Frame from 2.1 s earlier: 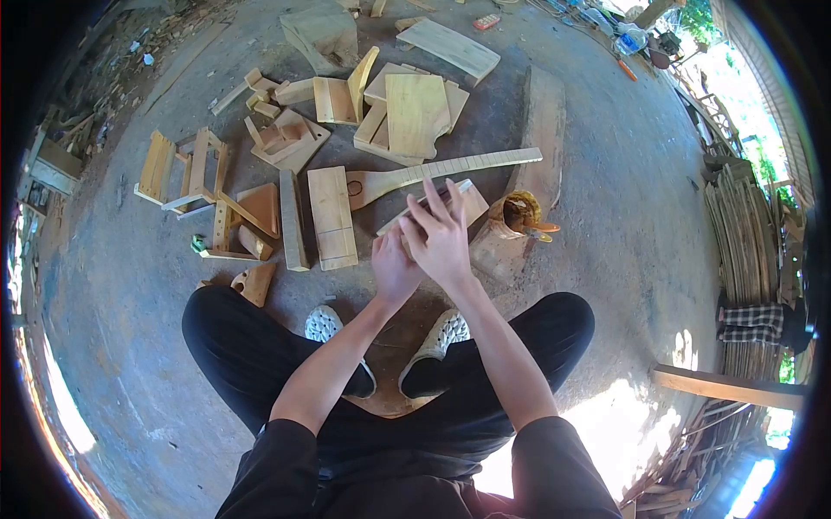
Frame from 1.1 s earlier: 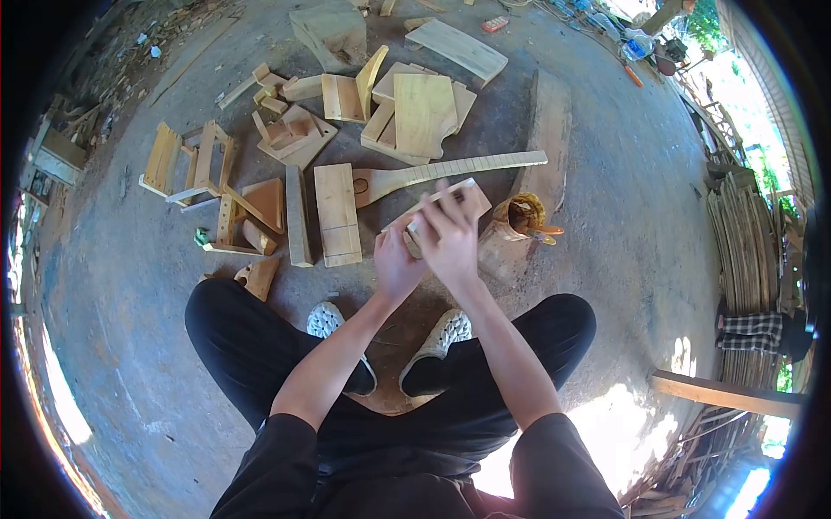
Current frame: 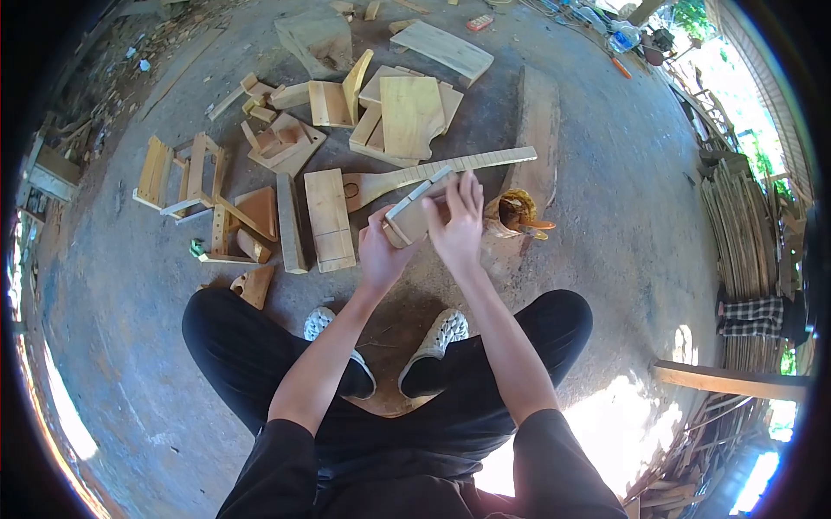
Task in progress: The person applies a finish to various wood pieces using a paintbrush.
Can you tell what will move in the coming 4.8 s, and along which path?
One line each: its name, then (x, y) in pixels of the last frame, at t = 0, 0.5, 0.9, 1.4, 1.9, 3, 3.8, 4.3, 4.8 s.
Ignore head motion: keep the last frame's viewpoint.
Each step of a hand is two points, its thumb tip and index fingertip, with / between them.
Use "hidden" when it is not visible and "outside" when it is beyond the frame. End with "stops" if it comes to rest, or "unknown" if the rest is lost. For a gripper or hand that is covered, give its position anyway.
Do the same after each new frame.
slatted wooden rack with end boards: (419, 211) (426, 212) (429, 211) (372, 212) (282, 191) (315, 216) (297, 219) stops
small piece of sandpaper: (457, 188) (478, 193) (480, 191) (482, 188) (392, 161) (348, 199) (336, 196) (337, 196) (329, 203)
left hand: (421, 237)/(389, 208) (414, 243)/(388, 218) (391, 229)/(388, 223) (367, 206)/(361, 205) (276, 198)/(270, 198) (306, 225)/(305, 218) (291, 228)/(290, 221) stops
right hand: (427, 200)/(453, 177) (465, 183)/(483, 181) (478, 182)/(487, 186) (469, 174)/(482, 174) (368, 156)/(395, 136) (338, 208)/(349, 182) (319, 208)/(328, 183) (321, 201)/(331, 177) (319, 212)/(326, 189)

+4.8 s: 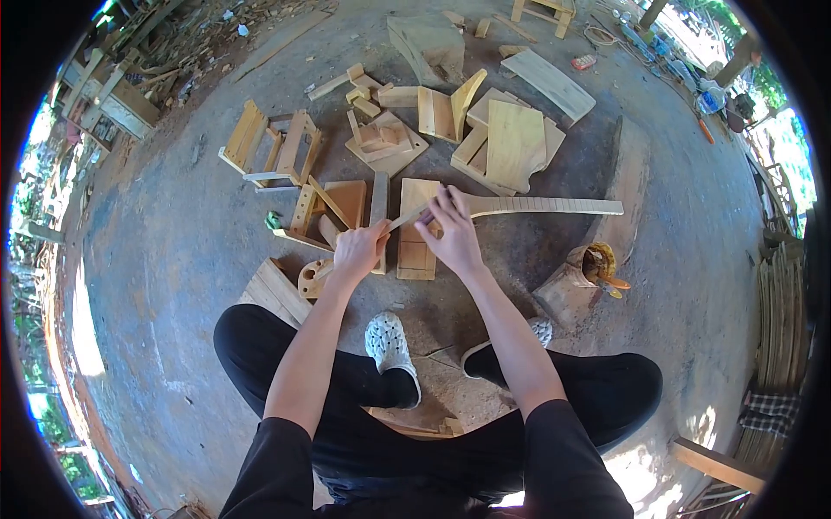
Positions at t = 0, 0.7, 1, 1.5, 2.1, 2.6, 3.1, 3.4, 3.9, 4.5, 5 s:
small piece of sandpaper: (434, 217) (435, 218) (433, 221) (441, 221) (444, 220) (443, 219) (442, 218) (429, 225) (430, 231) (456, 226) (454, 229)
right hand: (422, 223)/(433, 202) (422, 229)/(433, 207) (417, 231)/(431, 209) (427, 231)/(438, 210) (428, 223)/(443, 204) (424, 230)/(438, 208) (426, 224)/(440, 201) (418, 238)/(429, 210) (421, 244)/(433, 216) (448, 233)/(470, 210) (442, 235)/(462, 214)

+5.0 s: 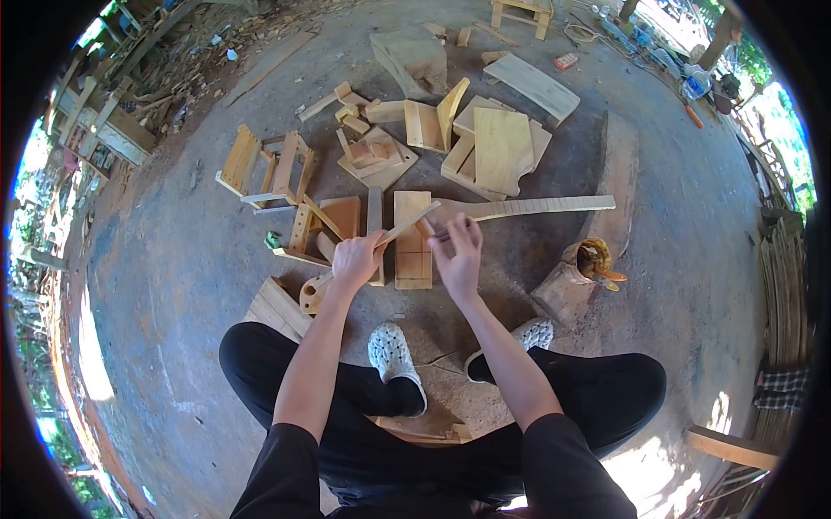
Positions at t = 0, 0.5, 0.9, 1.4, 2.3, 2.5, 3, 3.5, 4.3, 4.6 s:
small piece of sandpaper: (444, 236) (448, 233) (427, 231) (447, 222) (445, 222) (420, 242) (450, 223) (451, 225) (448, 233) (426, 237)
right hand: (434, 243)/(451, 221) (437, 237)/(456, 219) (420, 237)/(434, 213) (433, 225)/(453, 207) (431, 228)/(449, 206) (412, 252)/(420, 227) (443, 220)/(461, 204) (435, 231)/(459, 207) (427, 240)/(447, 214) (424, 236)/(444, 209)

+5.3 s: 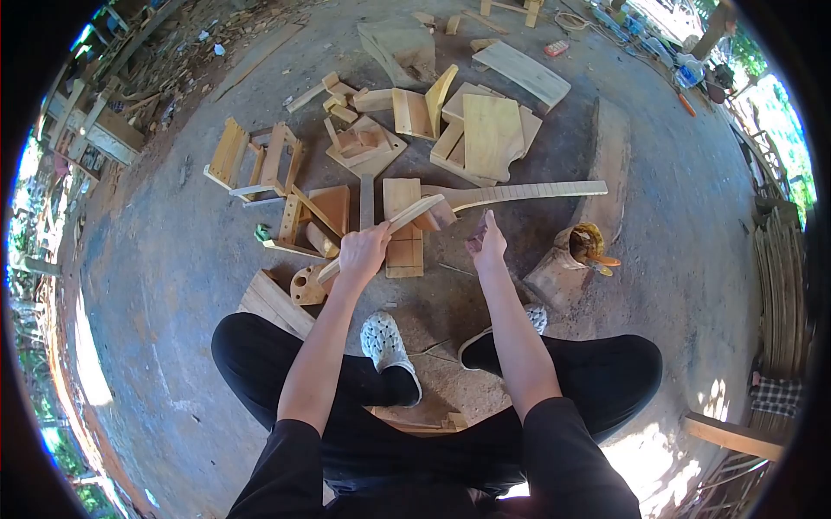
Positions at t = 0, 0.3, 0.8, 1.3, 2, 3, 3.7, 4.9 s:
slatted wooden rack with end boards: (390, 230) (395, 227) (384, 236) (383, 240) (434, 216) (362, 191) (381, 219) (336, 221)
small piece of sandpaper: (479, 234) (470, 207) (453, 214) (453, 215) (492, 227) (472, 200) (453, 226) (391, 243)
left hand: (390, 236)/(388, 223) (393, 234)/(392, 219) (358, 240)/(353, 232) (342, 305)/(337, 259) (411, 245)/(394, 197) (353, 228)/(355, 221) (354, 228)/(336, 222) (291, 220)/(271, 200)
right hand: (490, 209)/(481, 218) (478, 201)/(481, 197) (439, 215)/(449, 198) (439, 209)/(450, 198) (494, 208)/(491, 215) (477, 182)/(468, 191) (459, 205)/(450, 216) (381, 260)/(384, 231)

